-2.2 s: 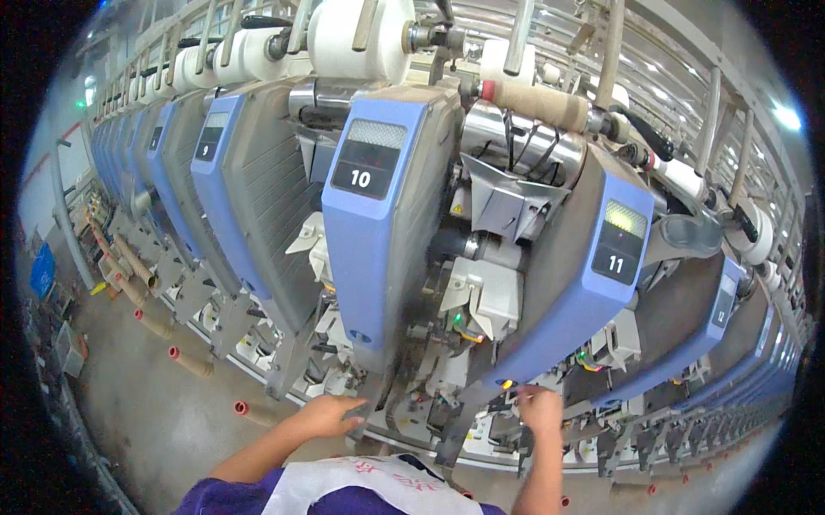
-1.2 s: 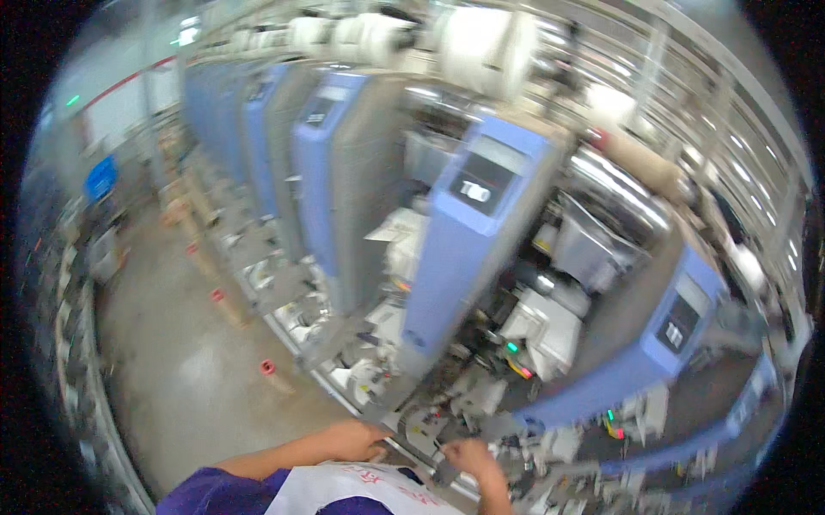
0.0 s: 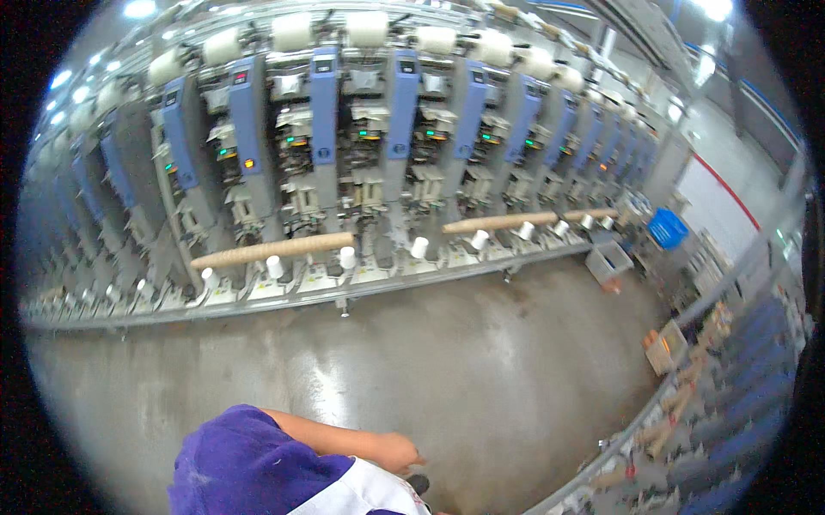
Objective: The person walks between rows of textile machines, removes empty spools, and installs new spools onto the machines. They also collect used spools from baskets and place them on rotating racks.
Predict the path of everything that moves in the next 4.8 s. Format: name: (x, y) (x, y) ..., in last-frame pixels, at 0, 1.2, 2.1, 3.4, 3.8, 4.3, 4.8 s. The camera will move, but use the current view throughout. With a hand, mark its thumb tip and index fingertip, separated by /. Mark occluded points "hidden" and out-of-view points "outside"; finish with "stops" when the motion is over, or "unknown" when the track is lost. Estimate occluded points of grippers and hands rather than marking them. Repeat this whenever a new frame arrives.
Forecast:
left hand: (405, 473)/(420, 463) (299, 333)/(297, 321) (213, 165)/(214, 155) (219, 36)/(219, 41) (226, 63)/(228, 63) (228, 141)/(229, 140) (189, 148)/(194, 156)
right hand: (456, 511)/(458, 511) (345, 326)/(345, 327) (262, 84)/(261, 83) (257, 17)/(261, 16) (257, 16)/(261, 16) (260, 17)/(264, 17) (216, 147)/(218, 142)

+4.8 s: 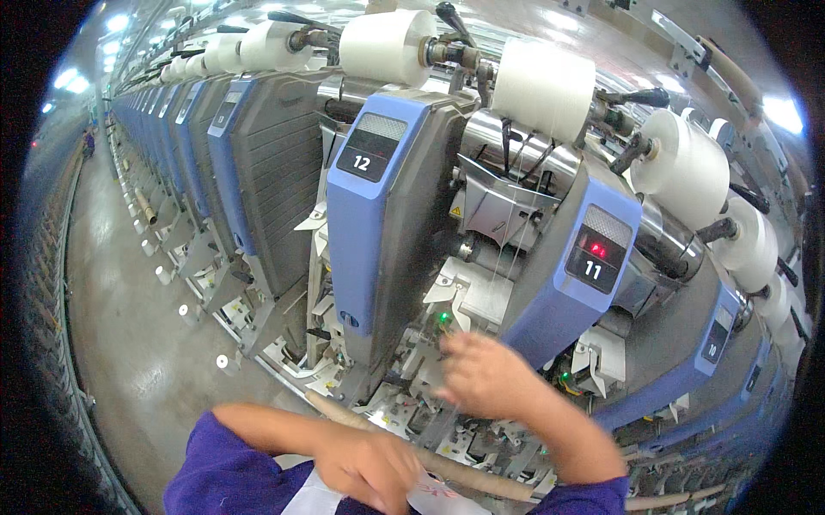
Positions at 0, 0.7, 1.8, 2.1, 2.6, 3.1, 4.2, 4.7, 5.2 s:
left hand: outside/(379, 506) (407, 384)/(396, 402) (192, 413)/(184, 407) (275, 446)/(275, 436) (309, 434)/(311, 427) (355, 460)/(363, 453) outside outside outside
right hand: (443, 390)/(453, 374) (452, 432)/(447, 445) (487, 396)/(494, 400) (493, 390)/(488, 397) (461, 457)/(466, 459) outside outside unknown

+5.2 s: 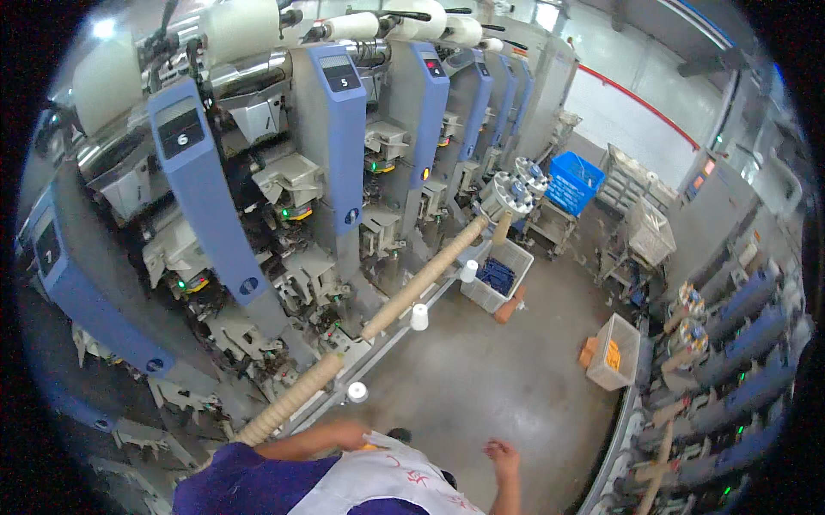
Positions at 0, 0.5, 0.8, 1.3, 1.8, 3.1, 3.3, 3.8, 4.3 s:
left hand: (365, 443)/(369, 434) (424, 338)/(423, 331) (419, 278)/(412, 273) (389, 104)/(387, 90) (360, 42)/(357, 17) (433, 65)/(427, 76) (447, 108)/(444, 123) (445, 196)/(450, 204) (404, 185)/(395, 185)
right hand: (494, 447)/(492, 442) (529, 308)/(525, 307) (497, 178)/(492, 176) (428, 15)/(426, 6) (400, 10)/(390, 9) (401, 10)/(390, 9) (401, 10)/(391, 9) (398, 38)/(393, 21) (442, 179)/(446, 192)

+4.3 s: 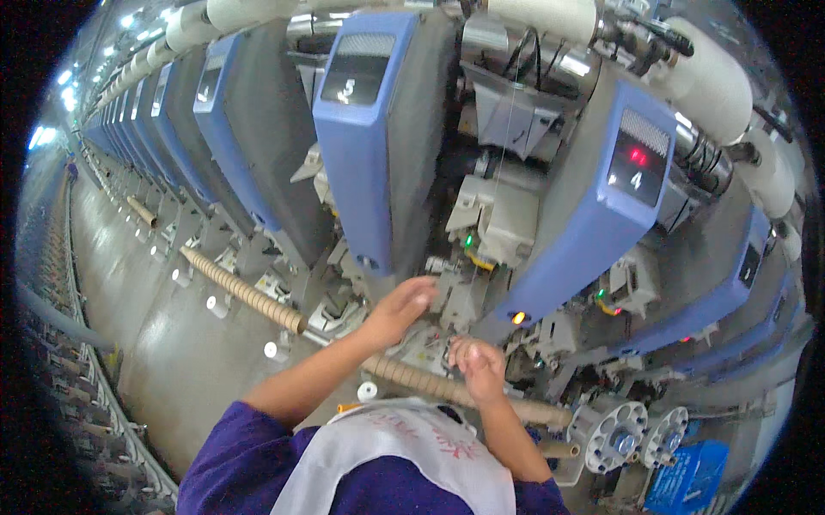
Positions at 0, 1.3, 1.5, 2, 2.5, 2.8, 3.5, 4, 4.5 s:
left hand: (426, 299)/(433, 286) (284, 390)/(287, 385) (315, 385)/(316, 379) (340, 382)/(343, 379) (396, 396)/(401, 395) (445, 436)/(449, 432) outside outside outside
right hand: (471, 350)/(466, 367) (512, 323)/(520, 334) (513, 322)/(518, 330) (494, 340)/(499, 350) (441, 513)/(437, 511) outside outside outside outside

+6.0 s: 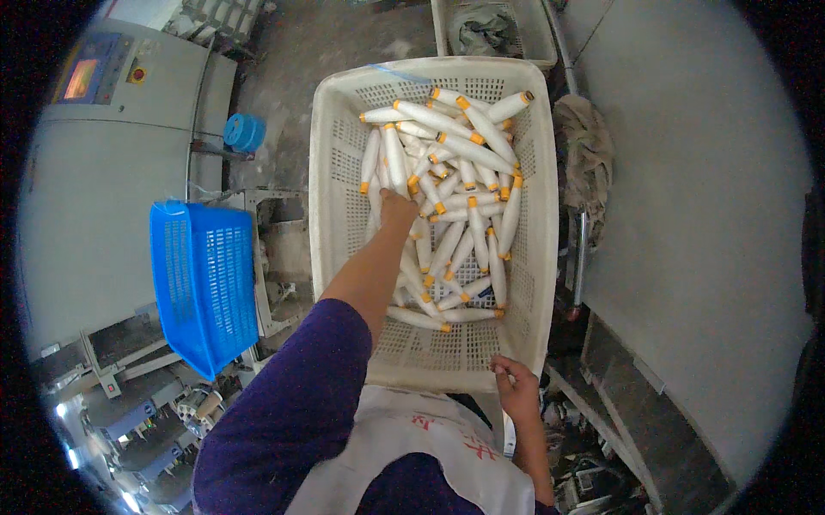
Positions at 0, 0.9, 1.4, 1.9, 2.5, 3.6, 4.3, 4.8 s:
white yarn bobbin with orange tips: (396, 161) (534, 306) (558, 316) (558, 353) (444, 446) outside outside outside
white yarn bobbin with orange tips: hidden (453, 299) (524, 328) (521, 357) (365, 473) outside outside outside
white yarn bobbin with orange tips: (387, 115) (387, 115) (387, 115) (404, 123) (350, 433) outside outside outside
left hand: (412, 201)/(390, 192) (428, 362)/(431, 323) (453, 174)/(440, 165) (453, 127)/(436, 116) (371, 436)/(424, 419) outside outside outside
right hand: (498, 369)/(497, 360) (493, 331)/(499, 298) (522, 348)/(516, 317) (512, 375)/(522, 341) (440, 461)/(439, 429) outside outside outside

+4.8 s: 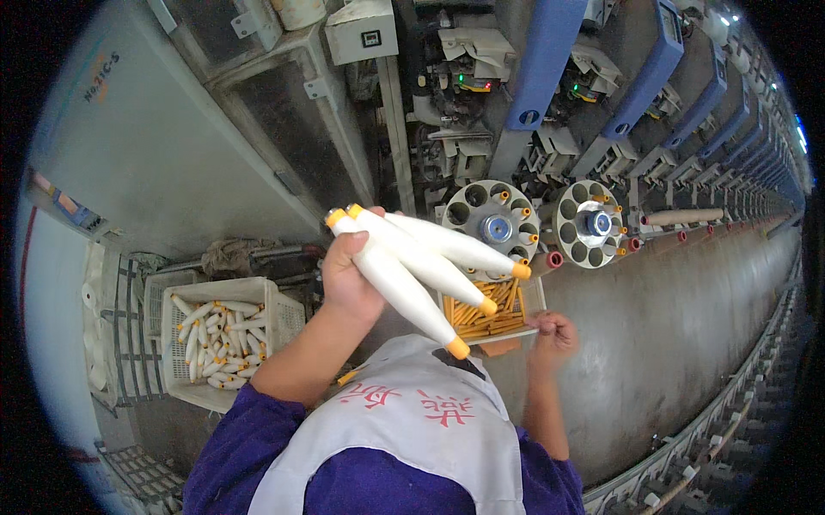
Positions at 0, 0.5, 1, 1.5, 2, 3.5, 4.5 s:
white yarn bobbin with orange tips: (451, 245) (453, 256) (389, 214) (487, 254) (497, 272) (518, 260) (518, 260)
white yarn bobbin with orange tips: (420, 259) (422, 268) (357, 238) (427, 264) (468, 275) (497, 270) (497, 270)
white yarn bobbin with orange tips: (397, 285) (393, 296) (336, 274) (389, 300) (443, 286) (471, 265) (471, 265)
left hand: (357, 237)/(384, 212) (367, 276)/(396, 223) (283, 260)/(308, 202) (367, 315)/(426, 223) (464, 232)/(489, 220) (637, 222)/(631, 224) (411, 341)/(414, 333)
right hand: (544, 322)/(540, 322) (485, 363)/(490, 335) (523, 386)/(525, 388) (478, 330)/(454, 294) (605, 355)/(592, 364) (689, 294)/(695, 280) (506, 309)/(501, 303)

